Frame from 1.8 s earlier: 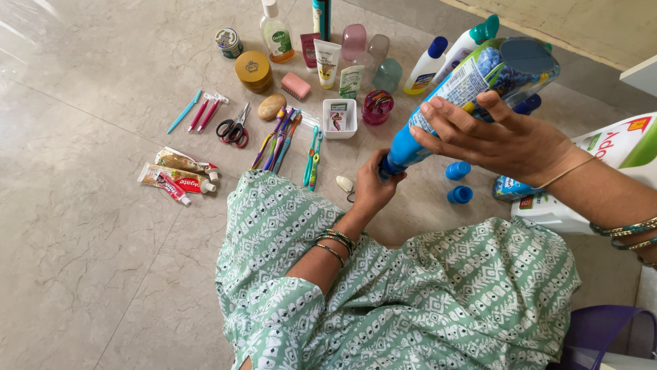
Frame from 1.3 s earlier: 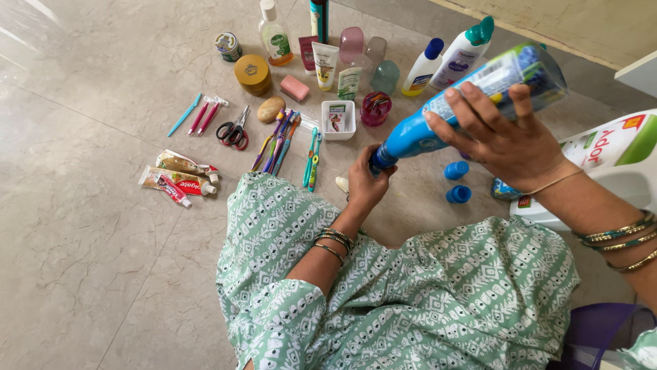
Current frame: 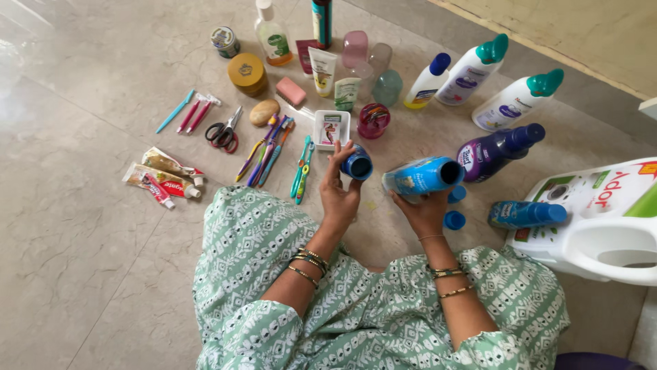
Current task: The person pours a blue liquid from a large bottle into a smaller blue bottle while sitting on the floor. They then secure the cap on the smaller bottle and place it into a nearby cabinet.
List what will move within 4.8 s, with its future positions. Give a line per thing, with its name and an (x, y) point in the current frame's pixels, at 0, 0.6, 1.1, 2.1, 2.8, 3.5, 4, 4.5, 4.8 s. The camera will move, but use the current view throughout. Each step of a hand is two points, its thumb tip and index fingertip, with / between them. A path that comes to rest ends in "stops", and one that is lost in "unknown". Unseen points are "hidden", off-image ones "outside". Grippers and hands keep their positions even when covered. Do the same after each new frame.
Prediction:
small blue fabric conditioner bottle: (354, 163) (358, 162) (358, 160) (378, 172) (373, 168) (414, 148) (416, 138) (420, 130) (421, 127)
left hand: (363, 176)/(355, 151) (367, 175)/(358, 147) (376, 169)/(357, 144) (387, 185)/(378, 154) (387, 181)/(374, 152) (415, 158)/(421, 127) (422, 149)/(445, 122) (428, 140)/(452, 117) (429, 138)/(455, 115)
right hand: (391, 196)/(432, 171) (394, 193)/(444, 170) (394, 188)/(445, 171) (404, 205)/(445, 191) (475, 207)/(486, 188) (450, 194)/(460, 181) (460, 184)/(468, 176) (464, 186)/(471, 178) (465, 186)/(473, 178)

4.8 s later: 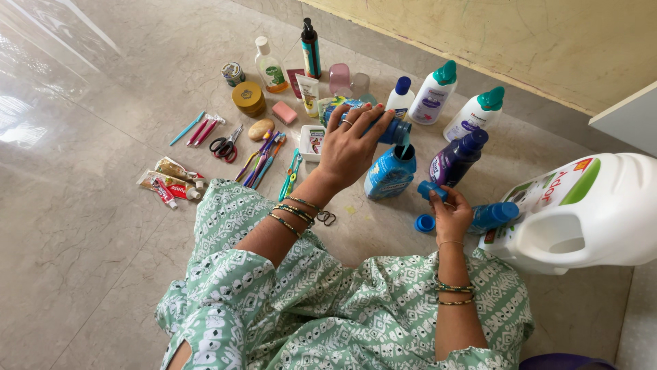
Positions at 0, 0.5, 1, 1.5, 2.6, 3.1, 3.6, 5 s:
small blue fabric conditioner bottle: (366, 122) (367, 122) (366, 120) (367, 118) (369, 115) (369, 113) (369, 111) (370, 108)

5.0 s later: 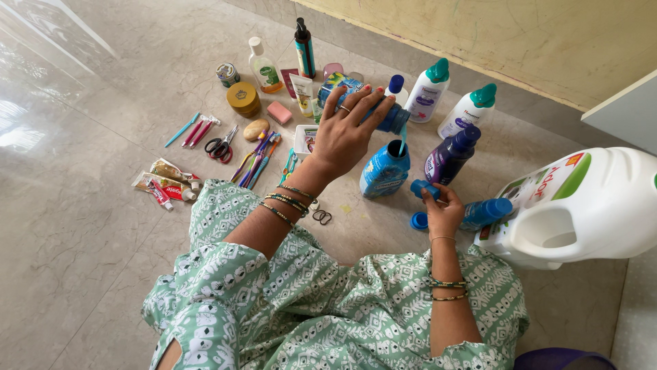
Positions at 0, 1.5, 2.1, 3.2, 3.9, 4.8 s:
small blue fabric conditioner bottle: (363, 105) (362, 103) (376, 116) (362, 119) (363, 112) (363, 134)
left hand: (364, 121)/(391, 97) (360, 120)/(390, 97) (375, 128)/(383, 96) (364, 135)/(387, 114) (366, 132)/(396, 112) (359, 149)/(369, 124)

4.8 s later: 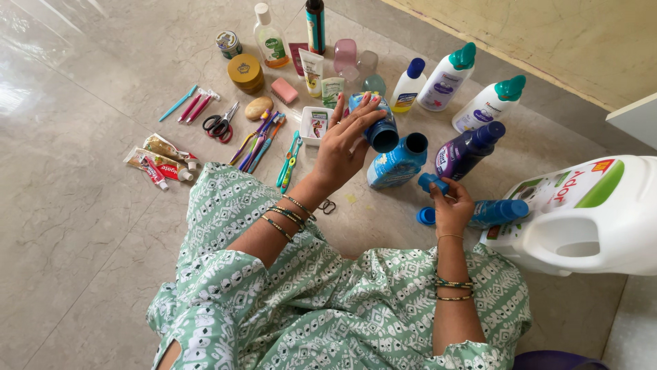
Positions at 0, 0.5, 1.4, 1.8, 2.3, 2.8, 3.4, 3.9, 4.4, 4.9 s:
small blue fabric conditioner bottle: (374, 121) (377, 110) (398, 114) (351, 146) (296, 190) (277, 186) (282, 196) (287, 200) (294, 200) (317, 155)
blue bottle cap: (432, 184) (433, 184) (434, 186) (445, 192) (310, 186) (324, 196) (333, 213) (340, 223) (331, 211) (329, 138)
left hand: (368, 138)/(382, 111) (379, 121)/(404, 101) (395, 122)/(407, 86) (368, 156)/(355, 114) (344, 214)/(347, 179) (341, 213)/(344, 183) (343, 221)/(351, 197) (339, 222)/(356, 205) (345, 224)/(352, 198) (344, 178)/(332, 152)
right hand: (431, 185)/(442, 179) (431, 185)/(441, 178) (431, 185)/(441, 179) (452, 192)/(460, 186) (377, 210)/(374, 180) (369, 217)/(376, 203) (367, 232)/(380, 220) (376, 233)/(380, 226) (362, 229)/(376, 213) (409, 210)/(431, 190)

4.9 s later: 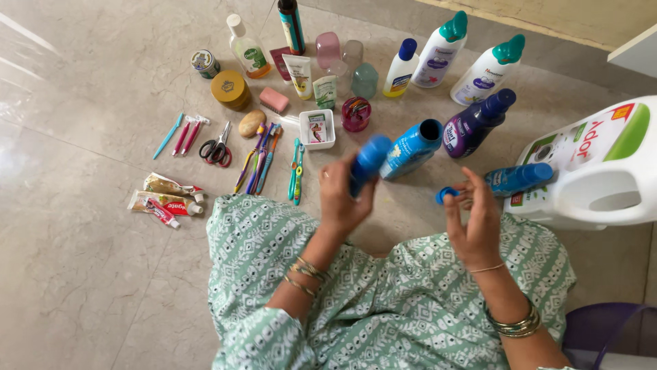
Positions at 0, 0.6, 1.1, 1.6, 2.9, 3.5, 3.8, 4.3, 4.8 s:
large blue fabric conditioner bottle: (411, 150) (411, 150) (411, 150) (411, 150) (423, 166) (418, 192) (417, 189) (412, 192) (396, 184)
small blue fabric conditioner bottle: (365, 170) (404, 87) (404, 88) (411, 100) (407, 95) stops
blue bottle cap: (377, 150) (411, 73) (411, 74) (417, 82) stops
blue bottle cap: (446, 195) (451, 198) (448, 195) (453, 191) (467, 157) (475, 203) (476, 194) (474, 203) (467, 198)
left hand: (373, 179)/(357, 155) (407, 98)/(402, 71) (397, 95)/(399, 58) (414, 95)/(415, 75) (427, 187)/(411, 155) (415, 217)/(422, 181) (415, 212)/(420, 175) (414, 214)/(426, 179) (405, 205)/(421, 173)
right hand: (447, 198)/(464, 174) (441, 211)/(447, 185) (442, 200)/(450, 180) (444, 194)/(456, 179) (457, 167)/(469, 138) (493, 200)/(500, 209) (485, 226)/(481, 196) (485, 229)/(489, 198) (469, 218)/(480, 191)

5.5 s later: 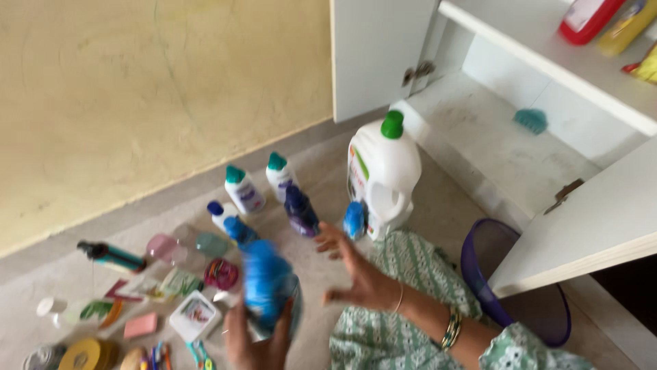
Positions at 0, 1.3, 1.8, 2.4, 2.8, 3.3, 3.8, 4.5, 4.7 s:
large blue fabric conditioner bottle: (269, 293) outside hidden hidden hidden hidden hidden outside outside
small blue fabric conditioner bottle: (354, 219) (354, 219) (354, 219) (354, 219) (347, 221) (326, 291) (355, 227) outside (636, 12)
left hand: (286, 300)/(246, 288) (293, 261)/(278, 251) (295, 281)/(276, 266) (236, 361)/(218, 346) (257, 342)/(240, 328) (311, 327)/(290, 299) (317, 298)/(301, 273) (293, 273)/(278, 256) (284, 275)/(262, 259)
right hand: (323, 301)/(323, 227) outside unknown

